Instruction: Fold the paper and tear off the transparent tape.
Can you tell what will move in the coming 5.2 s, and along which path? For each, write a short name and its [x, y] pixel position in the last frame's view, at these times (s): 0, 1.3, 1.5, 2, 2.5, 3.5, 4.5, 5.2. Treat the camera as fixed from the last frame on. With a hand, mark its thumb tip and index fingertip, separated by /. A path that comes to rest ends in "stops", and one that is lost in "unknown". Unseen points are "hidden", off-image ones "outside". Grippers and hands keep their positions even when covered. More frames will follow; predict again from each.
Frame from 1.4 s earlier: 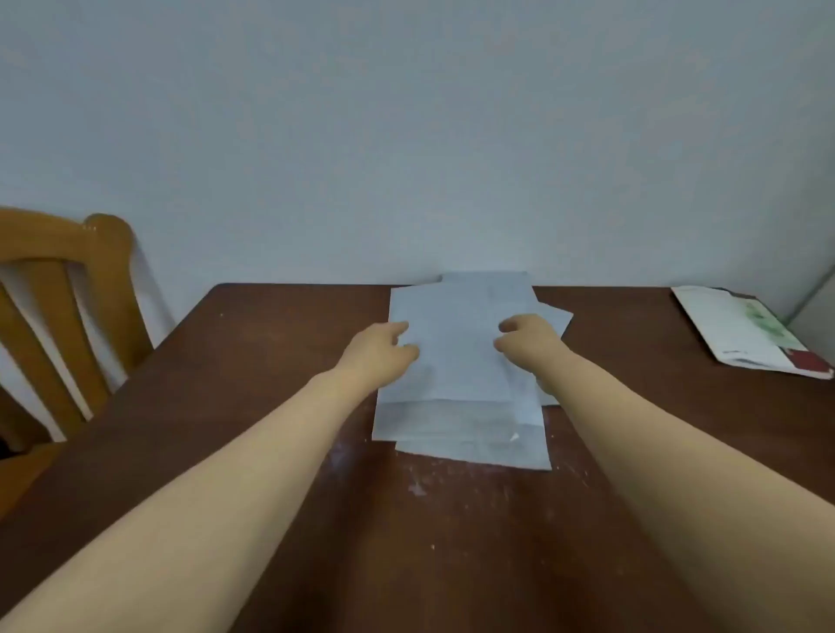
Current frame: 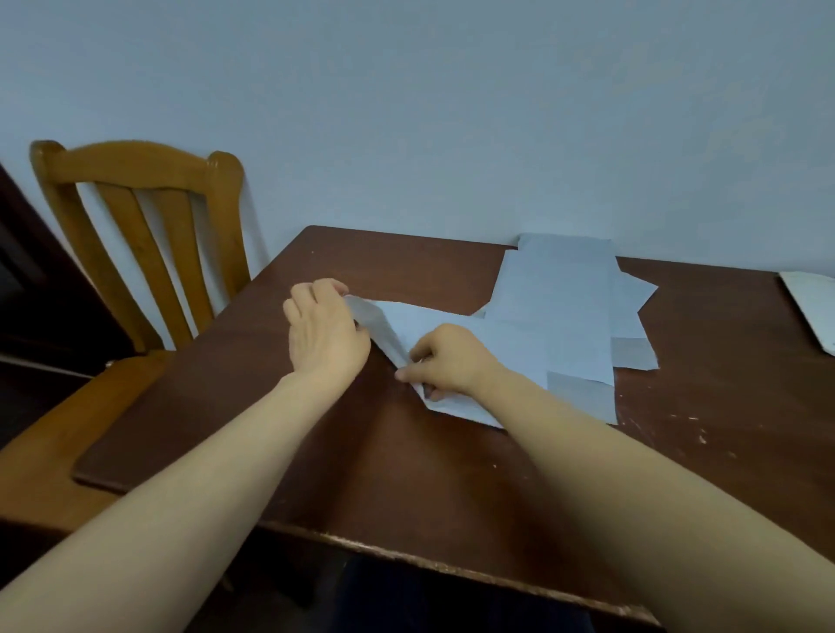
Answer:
white paper envelope: [450, 352] [448, 390] [448, 401] [448, 435] [448, 436] [440, 433] [442, 429] [453, 422]
left hand: [353, 323]/[337, 290] [407, 378]/[361, 339] [394, 382]/[394, 359] [388, 395]/[398, 380] [371, 425]/[398, 391] [395, 479]/[415, 464] [394, 483]/[405, 480] [449, 410]/[427, 366]
right hand: [405, 369]/[420, 381] [483, 377]/[484, 362] [487, 377]/[486, 359] [503, 396]/[489, 380] [526, 425]/[487, 414] [522, 470]/[495, 460] [524, 481]/[502, 469] [513, 446]/[522, 452]

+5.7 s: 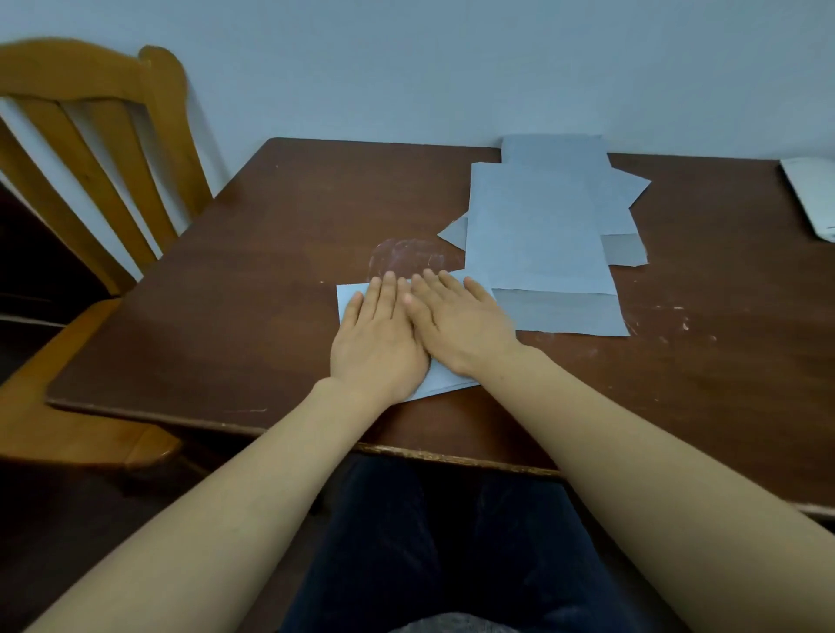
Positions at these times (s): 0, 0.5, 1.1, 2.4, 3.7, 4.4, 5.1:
left hand: [418, 315]/[401, 268] [398, 319]/[366, 282] [418, 314]/[393, 275] [452, 389]/[455, 341] [473, 291]/[468, 272] [477, 287]/[477, 277] [476, 273]/[481, 274]
right hand: [410, 300]/[414, 272] [456, 298]/[461, 267] [434, 306]/[439, 273] [504, 369]/[490, 358] [490, 296]/[496, 288] [483, 315]/[486, 291] [485, 282]/[490, 281]

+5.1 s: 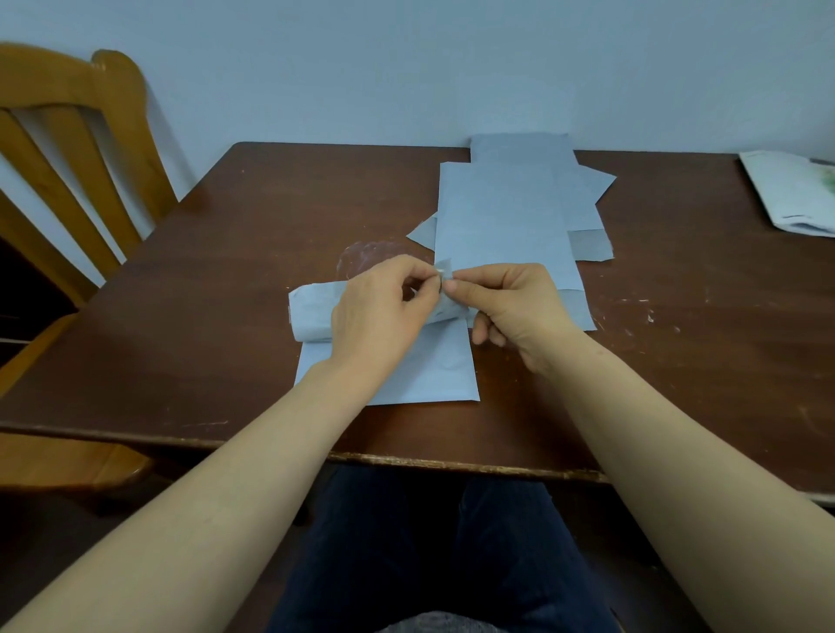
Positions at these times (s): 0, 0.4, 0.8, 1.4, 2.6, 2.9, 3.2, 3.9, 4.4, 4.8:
white paper envelope: [391, 342] [403, 328] [404, 316] [426, 305] [416, 314] [415, 339] [425, 323] [438, 325] [430, 326] [433, 335]
transparent tape strip: [440, 274] [388, 238] [310, 217] [316, 235] [349, 219] [334, 242] stops
left hand: [436, 273]/[441, 274] [384, 241]/[398, 246] [308, 224]/[317, 221] [286, 212]/[283, 208] [332, 238]/[344, 210] [366, 385]/[348, 285] [380, 297]/[377, 271] [375, 219]/[373, 206] [368, 228]/[375, 214] [360, 245]/[374, 233]
right hand: [445, 281]/[449, 281] [464, 270]/[464, 273] [483, 244]/[491, 242] [508, 232]/[512, 234] [502, 259]/[507, 260] [504, 275]/[498, 276] [510, 253]/[506, 260] [485, 207]/[489, 205] [473, 228]/[473, 214] [478, 236]/[469, 231]

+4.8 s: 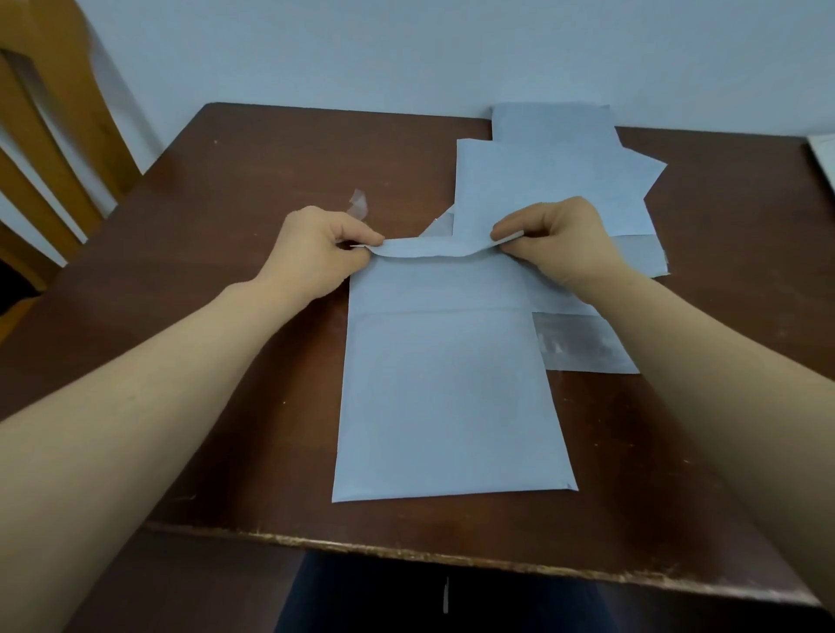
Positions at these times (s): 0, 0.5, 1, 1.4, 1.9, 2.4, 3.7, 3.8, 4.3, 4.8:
left hand: [359, 247]/[376, 231] [355, 256]/[378, 245] [379, 281]/[363, 295] [404, 291]/[403, 261] [433, 297]/[409, 250] [453, 278]/[434, 256] [452, 295]/[434, 256] [441, 297]/[426, 255] [405, 304]/[390, 263] [408, 296]/[383, 260]
right hand: [505, 240]/[494, 232] [520, 245]/[492, 237] [522, 248]/[492, 245] [521, 252]/[498, 251] [513, 258]/[498, 253] [516, 261]/[500, 250] [473, 279]/[461, 259] [472, 288]/[462, 262] [493, 281]/[489, 257] [539, 272]/[535, 287]

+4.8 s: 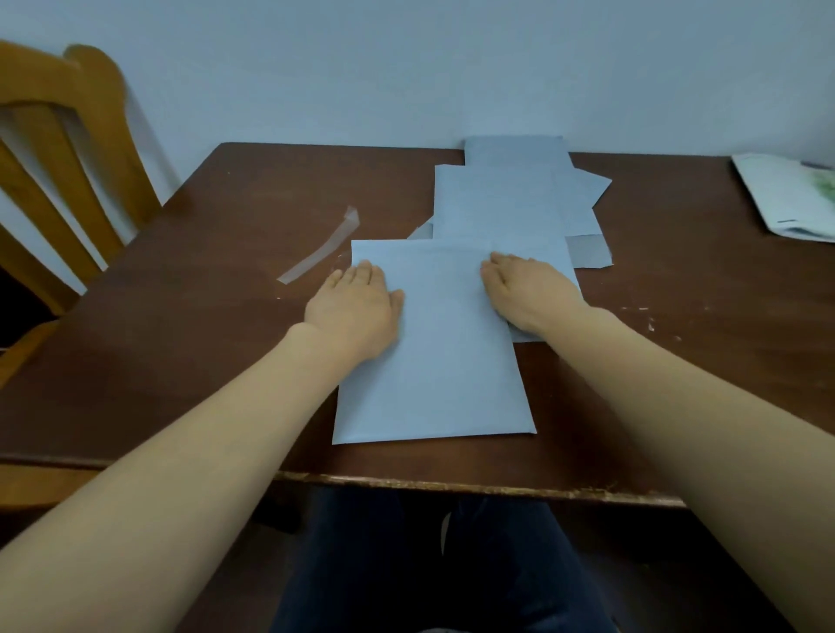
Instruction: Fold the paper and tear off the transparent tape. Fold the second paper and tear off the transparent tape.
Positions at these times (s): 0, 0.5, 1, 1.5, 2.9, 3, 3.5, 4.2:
white paper envelope: [431, 335] [430, 339] [441, 261] [355, 172] [340, 191] stops
white paper envelope: [500, 232] [500, 232] [500, 232] [500, 232] [492, 272] [491, 275] [458, 302] [545, 208]
left hand: [392, 287]/[372, 261] [386, 319]/[345, 283] [338, 264]/[308, 234] [303, 247]/[310, 231] [479, 320]/[461, 282] [481, 316]/[461, 277] [474, 315]/[448, 279] [535, 278]/[493, 290]
right hand: [499, 262]/[500, 279] [495, 288]/[535, 322] [493, 226]/[493, 193] [406, 176]/[412, 138] [534, 269]/[553, 228] [535, 275]/[540, 243] [527, 253]/[531, 252] [602, 248]/[614, 239]

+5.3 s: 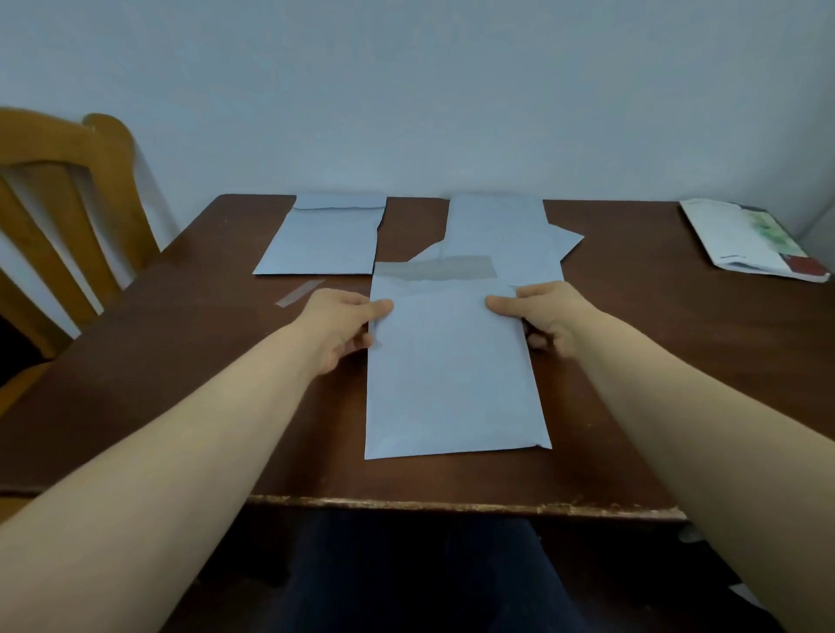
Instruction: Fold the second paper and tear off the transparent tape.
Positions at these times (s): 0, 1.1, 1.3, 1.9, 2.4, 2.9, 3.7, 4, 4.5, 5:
white paper envelope: [450, 355] [444, 373] [444, 372] [444, 373] [436, 369] [435, 349] stops
left hand: [393, 303]/[388, 311] [377, 332]/[384, 317] [376, 332]/[390, 308] [376, 348]/[397, 322] [387, 358]/[422, 309] [443, 390]/[437, 315] [442, 386]/[462, 357] [436, 386]/[458, 360] [420, 304]/[430, 280] [434, 331]/[422, 301]
right hand: [482, 305]/[493, 310] [491, 330]/[487, 318] [493, 336]/[484, 318] [498, 332]/[480, 321] [507, 338]/[474, 334] [506, 362]/[480, 352] [503, 375]/[484, 375] [473, 317]/[438, 297] [462, 343]/[448, 311] [448, 322]/[444, 316]

